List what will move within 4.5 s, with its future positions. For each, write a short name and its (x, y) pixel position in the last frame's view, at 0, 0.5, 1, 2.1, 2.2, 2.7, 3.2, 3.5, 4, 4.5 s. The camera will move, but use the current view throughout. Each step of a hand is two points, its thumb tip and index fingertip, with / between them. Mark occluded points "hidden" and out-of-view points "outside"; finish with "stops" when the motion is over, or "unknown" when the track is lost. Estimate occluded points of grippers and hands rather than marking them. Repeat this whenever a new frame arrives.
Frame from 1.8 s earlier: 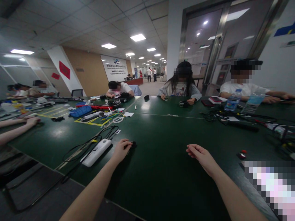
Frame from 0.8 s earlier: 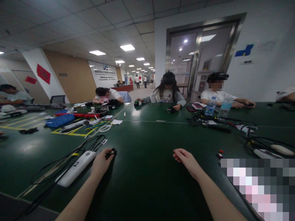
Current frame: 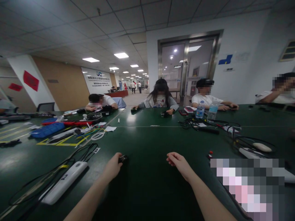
black switch body: (123, 159) (160, 164) (161, 166) (161, 164) (160, 164) (159, 165) (161, 164) stops
left hand: (121, 163)/(122, 156) (162, 170)/(162, 160) (161, 170)/(163, 162) (158, 169)/(161, 160) (157, 169)/(160, 160) (157, 169)/(160, 163) (158, 165)/(160, 166) (158, 162)/(161, 161) (159, 165)/(161, 161) (158, 165)/(160, 161)
right hand: (170, 155)/(167, 157) (167, 162)/(164, 156) (165, 171)/(162, 167) (169, 157)/(167, 153) (171, 154)/(171, 151) (172, 153)/(171, 150) (171, 153)/(170, 150) stops

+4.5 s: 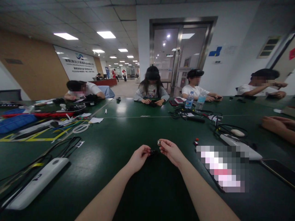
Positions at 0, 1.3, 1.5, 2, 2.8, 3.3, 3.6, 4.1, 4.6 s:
black switch body: (153, 153) (148, 151) (139, 150) (99, 151) stops
left hand: (148, 154)/(150, 150) (146, 149)/(147, 150) (137, 148)/(138, 150) (94, 149)/(95, 150) (95, 151)/(96, 153) (98, 151)/(97, 152) stops

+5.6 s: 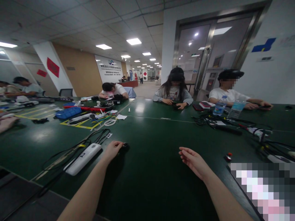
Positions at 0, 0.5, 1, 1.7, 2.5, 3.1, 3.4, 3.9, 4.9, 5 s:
black switch body: (125, 145) (126, 145) (127, 144) (127, 145) (122, 143) (119, 144) (117, 143) (121, 144) (172, 157) (175, 159)
left hand: (123, 144)/(124, 145) (123, 145)/(123, 144) (125, 145)/(126, 143) (125, 146)/(126, 145) (120, 145)/(121, 144) (119, 146)/(119, 141) (118, 144)/(117, 141) (121, 147)/(119, 141) (173, 164)/(174, 153) (174, 165)/(175, 154)
right hand: (183, 151)/(180, 148) (183, 151)/(180, 148) (183, 151)/(180, 148) (183, 151)/(180, 148) (183, 151)/(180, 148) (183, 151)/(180, 148) (183, 151)/(180, 148) (183, 151)/(181, 148) (179, 160)/(176, 153) (178, 161)/(174, 156)

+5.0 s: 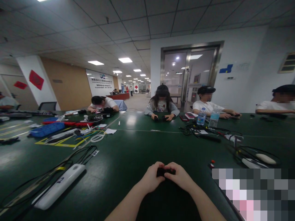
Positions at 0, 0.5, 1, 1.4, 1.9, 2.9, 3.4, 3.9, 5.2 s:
black switch body: (164, 172) (163, 172) (163, 171) (164, 171) (161, 171) (165, 170) (163, 169) (164, 171) (111, 164)
small metal-rimmed button head: hidden hidden hidden (171, 163) (175, 160) (173, 160) (166, 167) (165, 167) hidden
left hand: (164, 179)/(164, 166) (163, 177)/(165, 167) (161, 177)/(164, 166) (161, 176)/(163, 166) (160, 176)/(163, 166) (161, 173)/(164, 174) (165, 169)/(165, 167) (165, 170)/(166, 169) (108, 165)/(107, 167)
right hand: (166, 174)/(163, 169) (166, 177)/(164, 174) (168, 175)/(165, 171) (172, 165)/(171, 160) (176, 160)/(176, 157) (174, 161)/(174, 158) (167, 171)/(166, 165) (167, 170)/(166, 166) (173, 162)/(170, 161)

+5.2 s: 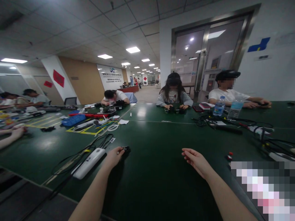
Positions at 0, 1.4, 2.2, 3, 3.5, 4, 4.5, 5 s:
left hand: (124, 151)/(123, 152) (123, 151)/(123, 152) (123, 151)/(123, 152) (118, 144)/(114, 146) (118, 142)/(120, 143) (120, 144)/(121, 146) (124, 153)/(126, 151) (126, 154)/(127, 152)

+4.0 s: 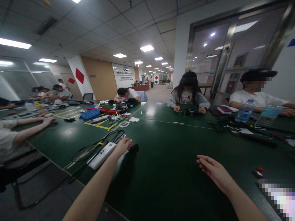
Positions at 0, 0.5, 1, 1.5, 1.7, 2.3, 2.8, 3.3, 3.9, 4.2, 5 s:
black switch body: (134, 148) (136, 148) (139, 149) (139, 149) (140, 149) (139, 148) (139, 147) stops
left hand: (131, 141)/(132, 143) (135, 150)/(136, 148) (136, 152)/(137, 150) (138, 152)/(138, 151) (138, 153)/(138, 151) (139, 151)/(138, 151) (139, 151)/(138, 150) (139, 151)/(138, 150) (137, 150)/(137, 149) (137, 150)/(137, 150) (135, 150)/(136, 147)

